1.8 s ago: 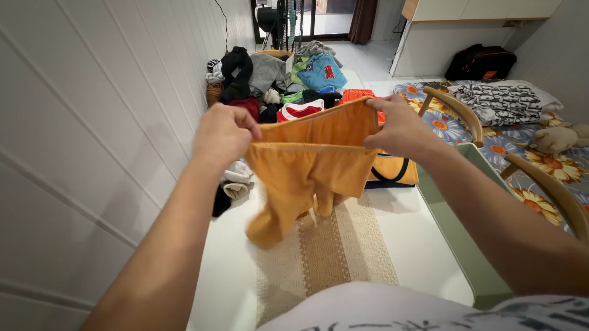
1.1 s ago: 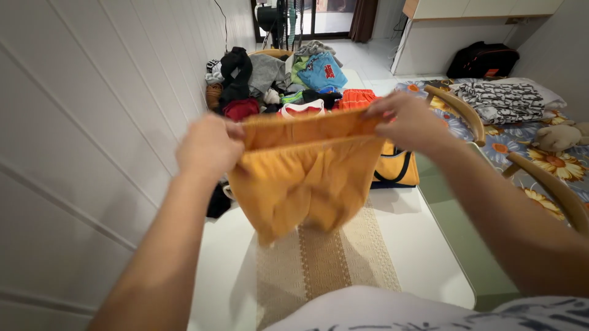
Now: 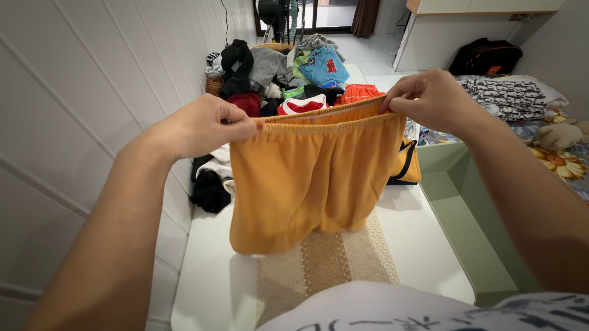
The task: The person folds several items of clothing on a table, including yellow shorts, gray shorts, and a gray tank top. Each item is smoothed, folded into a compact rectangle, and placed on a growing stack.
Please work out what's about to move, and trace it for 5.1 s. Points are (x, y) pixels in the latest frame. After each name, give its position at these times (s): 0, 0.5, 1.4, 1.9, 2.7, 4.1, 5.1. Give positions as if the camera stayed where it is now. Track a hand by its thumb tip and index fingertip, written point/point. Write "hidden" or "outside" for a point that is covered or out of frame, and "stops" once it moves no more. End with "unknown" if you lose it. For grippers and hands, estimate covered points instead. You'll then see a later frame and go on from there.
yellow shorts: (313, 175) (310, 169) (310, 191) (309, 180) (313, 186) (306, 175) (297, 181)
left hand: (258, 130)/(251, 137) (246, 122)/(241, 124) (251, 147)/(243, 142) (245, 139)/(240, 138) (320, 126)/(317, 119) (259, 161)/(266, 189) (236, 209)/(234, 204)
right hand: (396, 104)/(388, 109) (387, 109)/(382, 113) (389, 127)/(386, 126) (394, 116)/(411, 112) (319, 143)/(319, 133) (322, 126)/(309, 108) (373, 177)/(356, 145)

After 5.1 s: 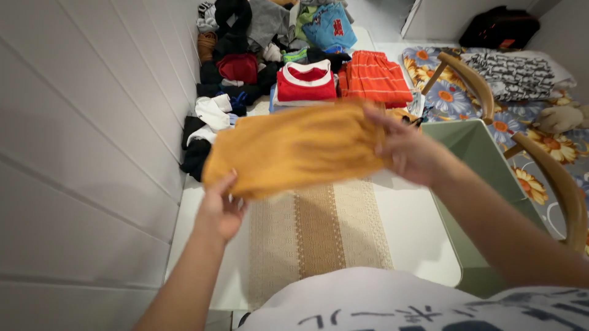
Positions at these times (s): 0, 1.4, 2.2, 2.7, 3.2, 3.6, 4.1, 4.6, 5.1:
yellow shorts: (299, 150) (325, 215) (327, 214) (324, 221) (316, 229) (318, 218) (315, 214) (310, 217) (315, 221)
left hand: (233, 175)/(231, 170) (281, 168)/(272, 152) (313, 245)/(304, 244) (300, 270)/(291, 258) (265, 253)/(251, 247) (263, 252)/(256, 254) (262, 248)/(254, 239) (246, 247)/(237, 247) (270, 227)/(256, 214)
right hand: (381, 151)/(366, 115) (394, 205)/(402, 197) (365, 240)/(374, 206) (363, 229)/(374, 206) (286, 190)/(284, 178) (277, 177)/(279, 173) (280, 172)/(270, 172) (277, 171)/(271, 164) (279, 196)/(268, 192)

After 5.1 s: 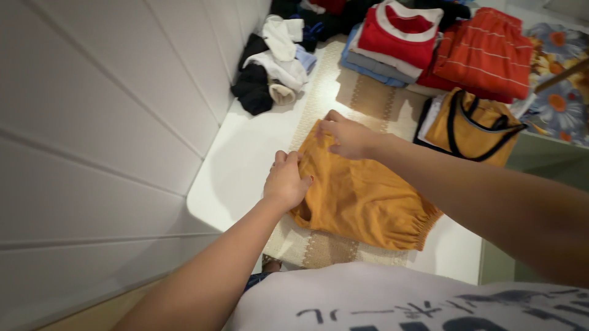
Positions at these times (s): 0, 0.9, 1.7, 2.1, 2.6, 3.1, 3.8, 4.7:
left hand: (310, 179)/(300, 159) (281, 198)/(276, 196) (354, 208)/(353, 189) (358, 223)/(344, 223) (355, 231)/(339, 226) (333, 221)/(333, 214) (309, 213)/(303, 206) (317, 158)/(307, 158)
right hand: (331, 150)/(320, 140) (348, 211)/(354, 176) (370, 173)/(378, 156) (398, 168)/(396, 163) (403, 166)/(402, 165) (383, 152)/(387, 149) (363, 126)/(361, 126) (435, 212)/(445, 221)

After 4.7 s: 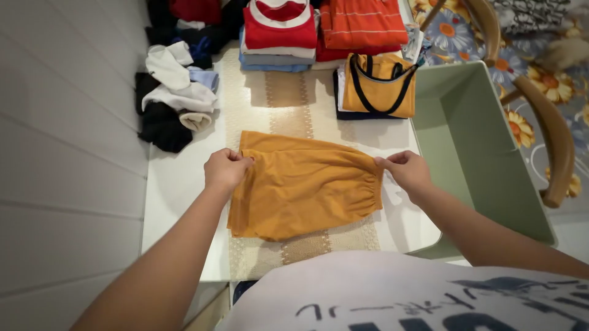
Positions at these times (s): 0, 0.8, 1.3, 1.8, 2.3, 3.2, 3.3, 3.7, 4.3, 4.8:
left hand: (254, 161)/(244, 165) (250, 192)/(261, 172) (242, 148)/(233, 138) (248, 178)/(242, 163) (248, 184)/(246, 171) (238, 120)/(243, 125) (245, 123)/(243, 125) (243, 116)/(228, 115) (248, 203)/(239, 207) (239, 228)/(232, 222)
right hand: (378, 163)/(391, 166) (390, 166)/(398, 163) (383, 166)/(391, 161) (266, 171)/(267, 170) (267, 149)/(266, 146) (341, 203)/(359, 154) (348, 180)/(368, 154) (380, 156)/(388, 152) (344, 197)/(357, 165) (344, 210)/(356, 167)

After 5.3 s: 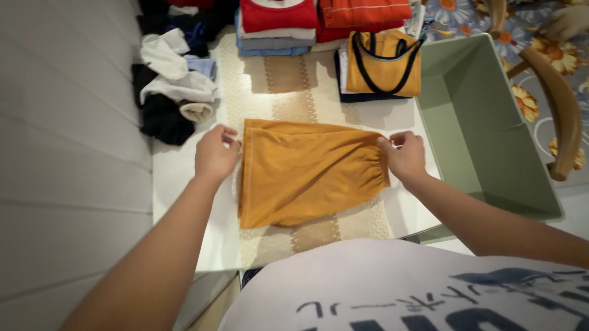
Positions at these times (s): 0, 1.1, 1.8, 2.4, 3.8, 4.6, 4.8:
yellow shorts: (310, 171) (308, 164) (311, 159) (311, 156) (304, 156) (297, 153) (297, 153)
left hand: (239, 144)/(235, 135) (249, 126)/(240, 127) (310, 164)/(297, 134) (282, 161)/(264, 131) (247, 104)/(244, 101) (242, 102)/(238, 98) (245, 97)/(239, 95)
right hand: (380, 140)/(394, 139) (348, 181)/(362, 135) (341, 176)/(358, 135) (342, 178)/(357, 131) (377, 119)/(380, 120) (371, 129)/(379, 127) (373, 126)/(379, 129)

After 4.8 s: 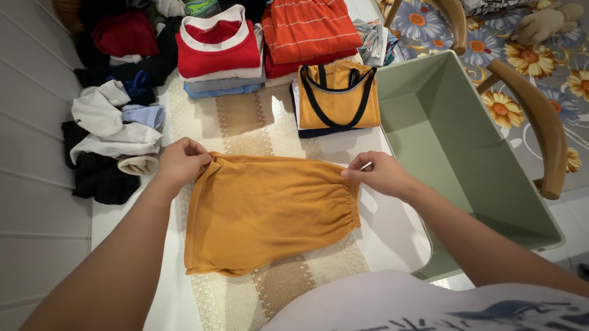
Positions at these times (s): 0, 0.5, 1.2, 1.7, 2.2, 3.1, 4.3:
left hand: (210, 158)/(205, 155) (203, 156)/(199, 152) (216, 168)/(210, 162) (200, 161)/(200, 160) (268, 196)/(256, 168) (224, 161)/(216, 157) (268, 211)/(251, 180)
right hand: (345, 176)/(353, 175) (350, 169)/(356, 174) (349, 173)/(356, 172) (358, 171)/(360, 168) (327, 197)/(328, 176) (329, 162)/(333, 158) (344, 168)/(360, 151)

